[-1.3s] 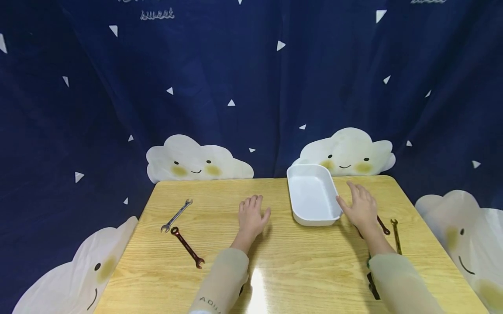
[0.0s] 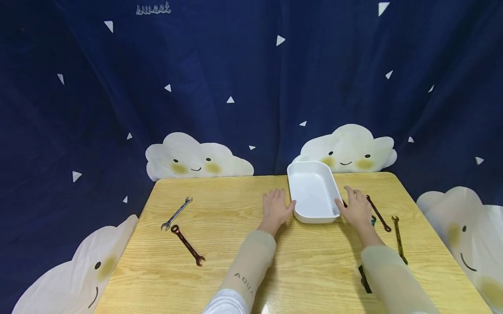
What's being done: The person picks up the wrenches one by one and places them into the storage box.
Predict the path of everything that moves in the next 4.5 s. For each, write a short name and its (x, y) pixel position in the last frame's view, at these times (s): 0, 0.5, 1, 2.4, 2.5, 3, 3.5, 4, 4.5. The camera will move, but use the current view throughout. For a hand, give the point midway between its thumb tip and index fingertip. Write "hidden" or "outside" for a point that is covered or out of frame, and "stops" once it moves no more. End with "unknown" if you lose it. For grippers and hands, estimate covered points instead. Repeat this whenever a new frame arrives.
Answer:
white plastic storage box: (314, 192) (314, 192) (314, 191) (311, 193) (311, 193) (309, 194) (307, 196) (304, 198) (301, 200)
left hand: (291, 195) (296, 197) (297, 199) (292, 201) (291, 201) (289, 202) (287, 204) (284, 207) (281, 209)
right hand: (343, 192) (341, 193) (340, 197) (339, 198) (339, 198) (337, 199) (335, 201) (332, 205) (330, 208)

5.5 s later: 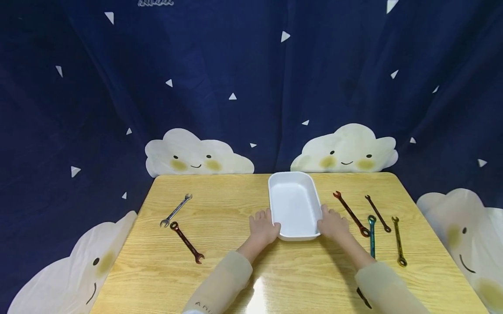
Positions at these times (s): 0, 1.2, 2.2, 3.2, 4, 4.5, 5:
white plastic storage box: (296, 206) (289, 213) (286, 218) (283, 223) stops
left hand: (274, 215) (268, 223) (263, 230) (261, 234) (260, 234) (258, 223) (259, 223)
right hand: (324, 215) (318, 222) (315, 228) (313, 233) stops

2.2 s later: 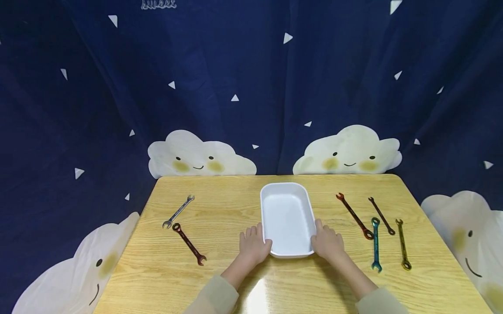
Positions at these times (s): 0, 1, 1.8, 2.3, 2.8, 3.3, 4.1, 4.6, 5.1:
right hand: (318, 230) (316, 235) (316, 236) (316, 236) (316, 236) (315, 236) (314, 232) (322, 220) (336, 212)

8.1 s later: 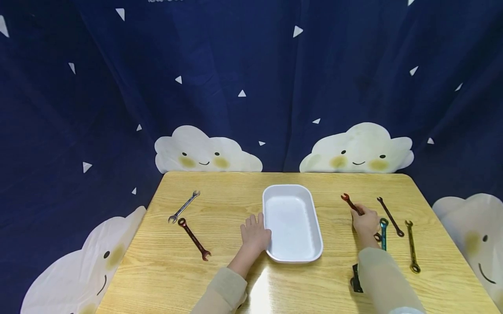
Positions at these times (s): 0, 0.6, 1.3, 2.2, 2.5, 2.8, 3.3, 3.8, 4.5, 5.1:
large red combination wrench: (361, 215) (360, 215) (360, 216) (359, 213) (359, 212) (357, 210) (350, 205) (339, 200) (321, 200) (308, 202)
right hand: (356, 207) (356, 207) (356, 208) (356, 205) (355, 203) (354, 201) (346, 196) (334, 192) (315, 190) (302, 194)

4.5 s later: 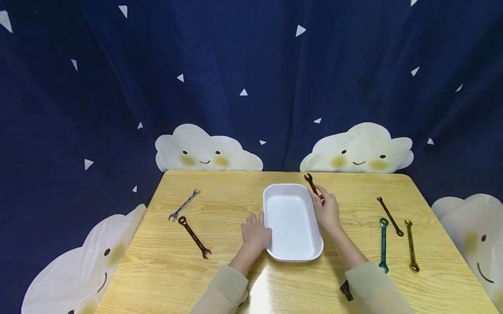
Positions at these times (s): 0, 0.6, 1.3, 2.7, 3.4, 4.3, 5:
large red combination wrench: (321, 199) (309, 201) (299, 209) (289, 220) (288, 223) stops
right hand: (316, 190) (303, 193) (292, 200) (281, 211) (279, 215) stops

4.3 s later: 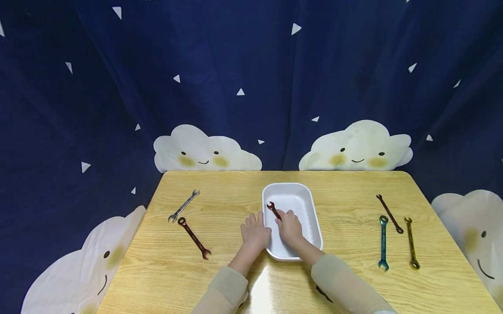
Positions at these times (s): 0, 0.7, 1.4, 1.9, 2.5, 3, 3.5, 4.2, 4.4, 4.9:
right hand: (278, 215) (278, 216) (283, 212) (289, 207) (300, 204) (315, 202) (334, 204) (359, 212) (367, 214) (379, 221)

